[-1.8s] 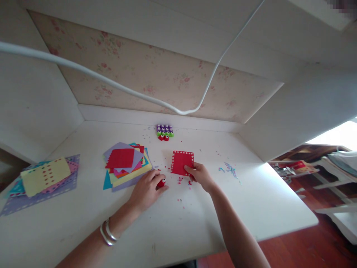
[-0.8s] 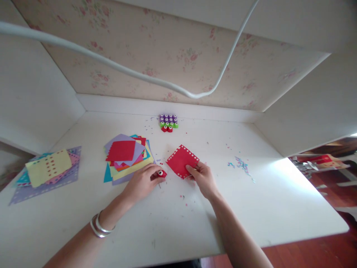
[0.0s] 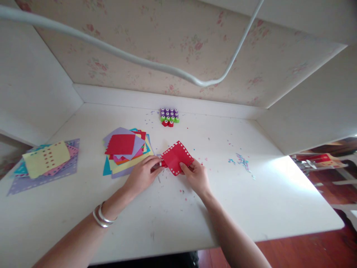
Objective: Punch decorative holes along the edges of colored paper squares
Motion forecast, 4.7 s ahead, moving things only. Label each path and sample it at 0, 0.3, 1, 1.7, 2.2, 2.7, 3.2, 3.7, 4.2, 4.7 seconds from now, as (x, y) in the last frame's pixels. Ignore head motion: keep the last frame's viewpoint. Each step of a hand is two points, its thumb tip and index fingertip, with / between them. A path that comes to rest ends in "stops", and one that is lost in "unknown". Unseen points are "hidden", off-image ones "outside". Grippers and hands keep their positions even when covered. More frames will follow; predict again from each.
left hand: (163, 168)/(163, 162) (164, 168)/(163, 161) (163, 168)/(163, 162) (164, 168)/(164, 161) (163, 169)/(163, 162) (164, 169)/(163, 162) (164, 168)/(167, 161) (165, 170)/(169, 163) (165, 169)/(169, 164) (171, 166)/(169, 165)
right hand: (182, 164)/(181, 160) (182, 163)/(181, 160) (185, 160)/(184, 158) (183, 162)/(181, 160) (183, 162)/(181, 160) (182, 162)/(181, 161) (182, 166)/(187, 150) (177, 172)/(174, 163) stops

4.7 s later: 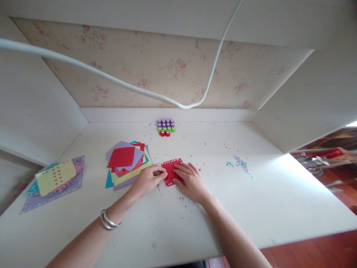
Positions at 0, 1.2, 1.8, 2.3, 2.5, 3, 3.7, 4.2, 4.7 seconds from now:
small red craft punch: (164, 173) (164, 173) (157, 174) (160, 174) (171, 174) (209, 152) (216, 152) stops
small red craft punch: (162, 133) (162, 133) (162, 133) (162, 133) (162, 133) (162, 133) (163, 132) (160, 154) (161, 173)
left hand: (168, 173)/(167, 172) (168, 176)/(165, 173) (154, 173)/(155, 172) (162, 177)/(164, 171) (168, 178)/(172, 172) (169, 157)/(171, 152) (161, 136)/(167, 133) (161, 155)/(164, 154) (163, 178)/(163, 167)
right hand: (175, 179)/(172, 170) (176, 178)/(172, 170) (175, 179)/(171, 171) (177, 176)/(173, 167) (175, 177)/(169, 170) (209, 152)/(209, 151) (195, 159)/(194, 156) (183, 165)/(183, 159) (181, 161)/(182, 156)

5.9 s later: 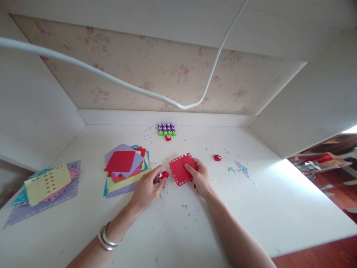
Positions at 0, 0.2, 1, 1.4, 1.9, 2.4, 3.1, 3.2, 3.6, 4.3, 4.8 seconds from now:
red paper square with punched edges: (183, 169) (182, 170) (182, 169) (181, 171) (180, 171) (181, 172) (177, 175) (175, 176) (175, 176) (177, 177) (177, 178)
small red craft punch: (163, 176) (163, 181) (163, 177) (165, 177) (165, 177) (166, 177) (167, 178) (167, 178) (167, 177) (168, 179) (168, 181)
left hand: (165, 179)/(165, 169) (168, 183)/(168, 177) (163, 181)/(165, 175) (164, 182)/(165, 173) (165, 183)/(165, 175) (166, 183)/(165, 175) (166, 184)/(167, 175) (165, 184)/(167, 176) (164, 183)/(167, 176) (167, 176)/(168, 175) (168, 178)/(166, 179)
right hand: (186, 164)/(187, 160) (186, 164)/(186, 160) (186, 164)/(186, 160) (184, 167)/(184, 163) (183, 168)/(183, 164) (183, 168)/(183, 165) (182, 174)/(181, 160) (181, 178)/(176, 166) (179, 179)/(174, 172) stops

